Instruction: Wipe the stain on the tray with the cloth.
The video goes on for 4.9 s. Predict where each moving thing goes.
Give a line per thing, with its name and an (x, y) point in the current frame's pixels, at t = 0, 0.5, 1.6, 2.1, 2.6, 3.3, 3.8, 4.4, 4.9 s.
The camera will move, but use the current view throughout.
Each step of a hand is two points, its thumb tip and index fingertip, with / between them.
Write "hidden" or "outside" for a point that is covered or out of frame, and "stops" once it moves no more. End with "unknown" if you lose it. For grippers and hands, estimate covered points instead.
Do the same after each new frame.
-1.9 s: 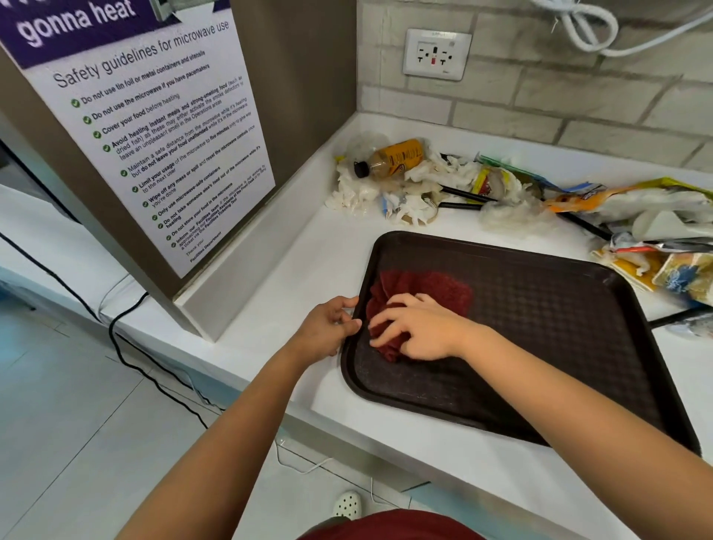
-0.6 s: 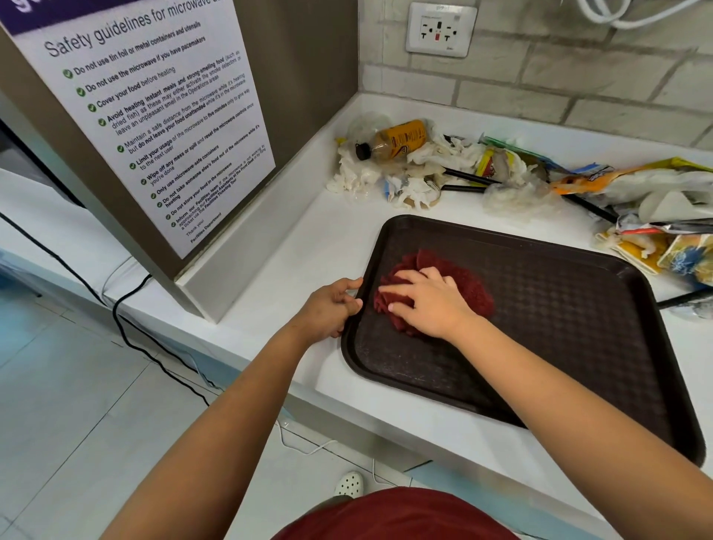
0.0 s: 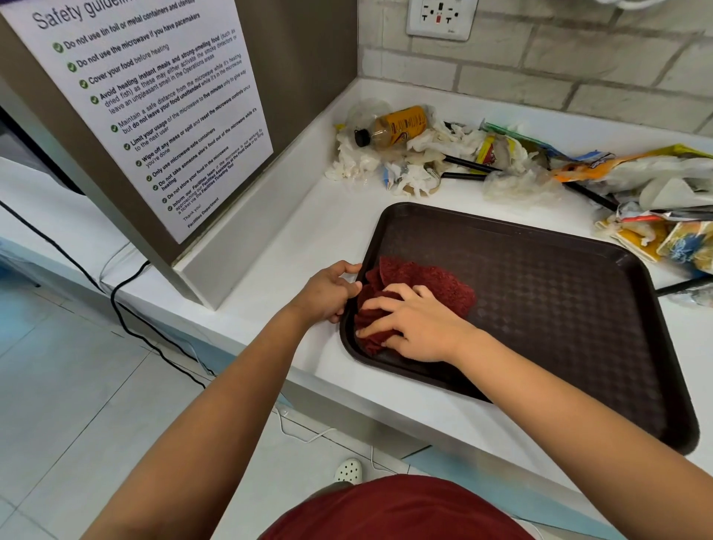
dark red cloth: (414, 295) (444, 289) (614, 343) (559, 335) (562, 287) (656, 311) outside outside outside
dark brown plastic tray: (515, 312) (515, 313) (495, 307) (506, 315) stops
left hand: (359, 282)/(364, 267) (359, 282)/(363, 267) (357, 284)/(353, 271) (579, 310)/(568, 299) (557, 262)/(580, 264) (598, 302)/(596, 263) outside outside (478, 267)/(475, 253)
right hand: (380, 335)/(354, 329) (388, 307)/(374, 295) (550, 333)/(545, 318) (576, 271)/(552, 247) (609, 264)/(598, 275) outside outside outside outside

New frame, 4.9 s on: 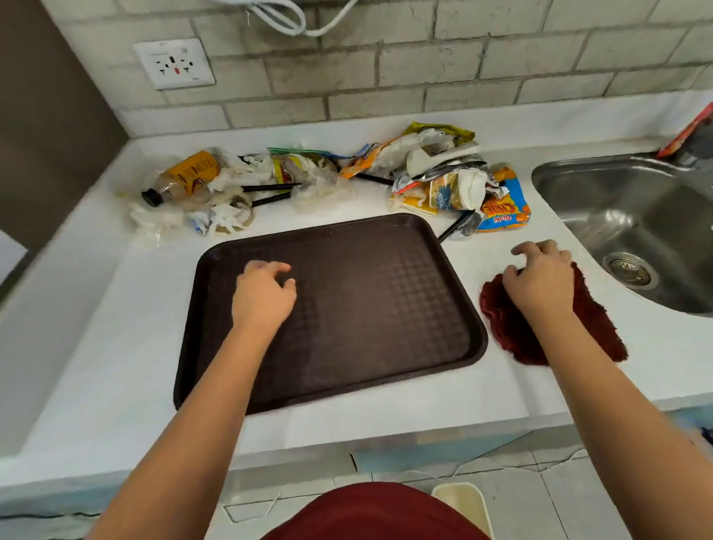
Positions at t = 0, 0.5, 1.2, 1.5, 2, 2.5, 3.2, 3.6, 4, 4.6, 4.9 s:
dark red cloth: (548, 320) (551, 312) (552, 315) (554, 313) (482, 221) (323, 232) (388, 239) (384, 241) (329, 256) (234, 263) (229, 273)
dark brown plastic tray: (329, 306) (328, 309) (312, 316) (312, 316) (310, 318) (309, 319) (310, 320) (315, 321) (316, 319) (320, 309) (317, 312)
left hand: (289, 279)/(286, 267) (196, 343)/(179, 317) (167, 342)/(156, 311) (168, 342)/(159, 314) (235, 294)/(222, 272) (239, 293)/(229, 274) (237, 290)/(225, 271) (237, 291)/(227, 272) (170, 300)/(149, 280) (173, 303)/(174, 281) (170, 304)/(174, 286)
right hand: (518, 267)/(521, 252) (446, 273)/(452, 261) (486, 279)/(493, 258) (487, 305)/(527, 275) (494, 198)/(512, 191) (311, 250)/(288, 230) (370, 264)/(363, 237) (354, 266)/(353, 243) (300, 248)/(304, 229) (201, 288)/(193, 263) (207, 308)/(184, 291)

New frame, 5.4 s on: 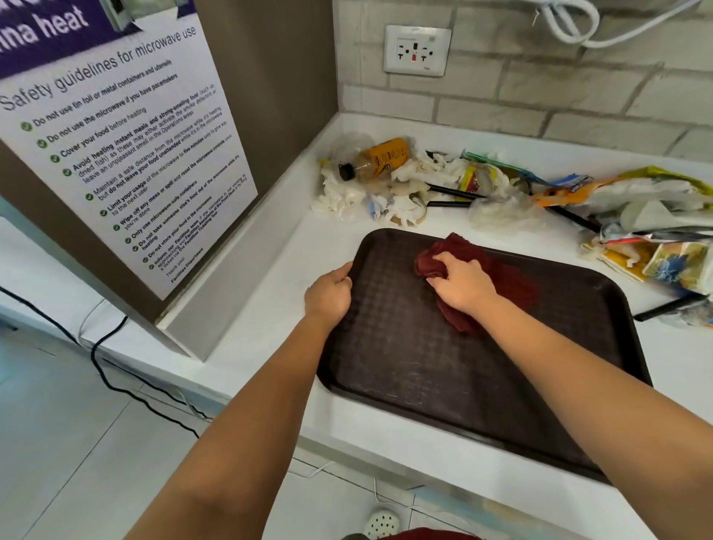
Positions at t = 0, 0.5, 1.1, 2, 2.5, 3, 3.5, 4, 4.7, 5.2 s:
dark red cloth: (477, 278) (410, 295) (496, 332) outside (641, 342) (495, 309) (380, 260) (373, 302) (444, 358) (608, 344)
dark brown plastic tray: (485, 343) (482, 335) (477, 337) (499, 348) (499, 348) (499, 348) (492, 341) (490, 345) (488, 335) (499, 350)
left hand: (343, 275)/(351, 262) (341, 278)/(350, 261) (378, 275)/(368, 252) unknown
right hand: (433, 276)/(435, 257) (379, 319)/(359, 305) (544, 335)/(527, 309) outside (661, 332)/(681, 292) (504, 293)/(480, 295) (389, 279)/(378, 242) (381, 304)/(348, 281) (463, 365)/(423, 340) (639, 334)/(618, 328)

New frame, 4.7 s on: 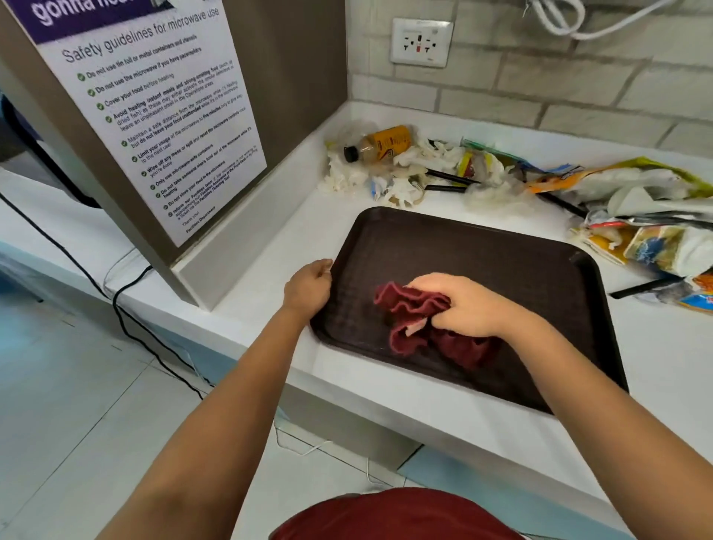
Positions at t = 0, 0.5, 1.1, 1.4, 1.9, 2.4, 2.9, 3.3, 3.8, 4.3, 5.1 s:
dark red cloth: (429, 321) (582, 312) (623, 381) (659, 405) (673, 353) outside outside stops
dark brown plastic tray: (470, 301) (471, 302) (471, 302) (471, 302) (471, 302) (471, 302) (467, 301) (452, 311) (379, 304) (375, 296) (376, 290)
left hand: (325, 268)/(329, 258) (559, 303)/(562, 294) (645, 288)/(593, 308) (639, 331)/(626, 296) (673, 315)/(672, 298) (707, 413)/(709, 370) (420, 251)/(418, 228) (325, 275)/(327, 245) (262, 270)/(266, 247) (264, 262)/(274, 246) (281, 260)/(280, 243)
right hand: (440, 319)/(406, 295) (600, 293)/(582, 287) (640, 366)/(625, 355) (671, 384)/(655, 392) outside/(684, 359) outside (617, 331)/(628, 308) (591, 346)/(600, 337) (503, 332)/(513, 319) (490, 316)/(503, 304) (491, 312)/(501, 302)

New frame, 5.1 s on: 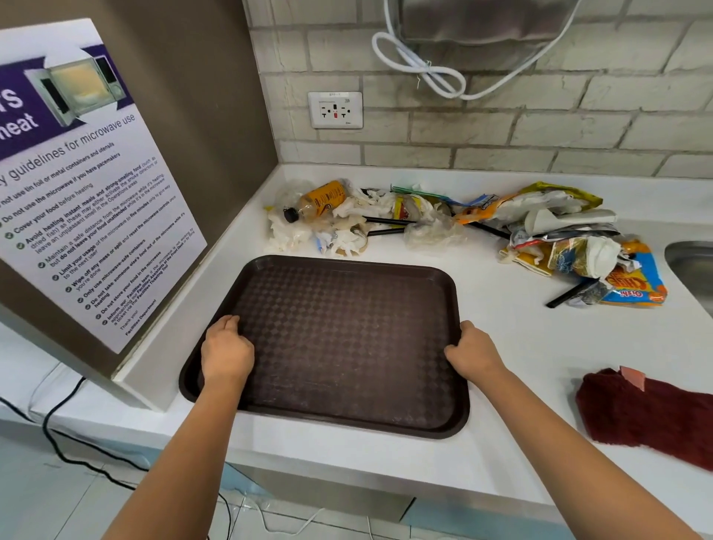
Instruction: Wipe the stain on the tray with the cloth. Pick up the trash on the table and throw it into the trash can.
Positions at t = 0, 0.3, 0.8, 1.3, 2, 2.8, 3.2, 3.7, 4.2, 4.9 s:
orange snack wrapper: (479, 212) (479, 212) (479, 212) (479, 212) (479, 212) (472, 192) (467, 180) (500, 182) (510, 225) (549, 416)
crumpled printed paper cup: (587, 255) (587, 255) (587, 255) (587, 255) (584, 259) (584, 266) (588, 263) (599, 268) (610, 311) (712, 479)
left hand: (236, 337)/(232, 318) (236, 339)/(231, 319) (313, 306)/(315, 296) (387, 288)/(392, 279) (483, 224)/(486, 200) (456, 186)/(458, 187) (447, 181)/(448, 177) (473, 184)/(477, 175) (476, 225)/(483, 213) (534, 456)/(558, 451)
right hand: (450, 345)/(456, 333) (449, 346)/(456, 332) (469, 337)/(474, 325) (551, 323)/(553, 313) (581, 261)/(627, 239) (575, 257)/(601, 253) (585, 255)/(599, 257) (616, 253)/(621, 255) (646, 300)/(650, 301) outside

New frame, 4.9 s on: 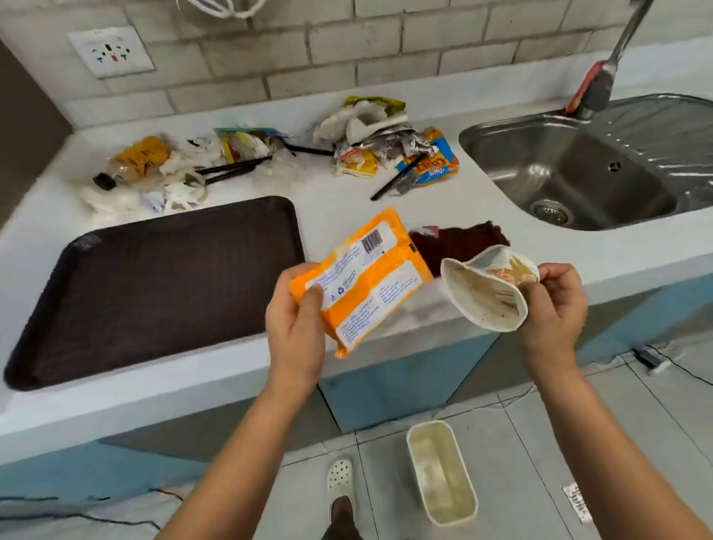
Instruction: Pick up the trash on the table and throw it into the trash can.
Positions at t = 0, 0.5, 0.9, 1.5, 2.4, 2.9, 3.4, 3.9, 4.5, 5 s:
orange snack wrapper: (362, 279) (429, 494) (433, 483) (432, 461) stops
crumpled printed paper cup: (490, 287) (514, 482) (478, 522) (442, 497) stops
crumpled clear plastic bag: (281, 169) (281, 169) (281, 169) (281, 169) (281, 169) (281, 169) (281, 169) (294, 167) (308, 158) (429, 337)
black straw: (398, 178) (398, 178) (398, 178) (398, 178) (398, 178) (398, 178) (398, 178) (392, 161) (405, 167) (510, 316)
left hand: (322, 299)/(332, 286) (418, 489)/(422, 481) (432, 480)/(433, 471) (410, 489)/(410, 482) (401, 342)/(410, 332) (286, 233)/(289, 222) (281, 173)/(265, 152) (276, 171)/(283, 164) (309, 172)/(312, 154) (432, 353)/(435, 336)
right hand: (533, 292)/(540, 284) (543, 487)/(549, 485) (496, 513)/(498, 509) (477, 508)/(471, 497) (471, 344)/(462, 324) (389, 228)/(383, 214) (374, 193)/(379, 177) (369, 178)/(375, 178) (420, 220)/(404, 205) (550, 389)/(539, 373)

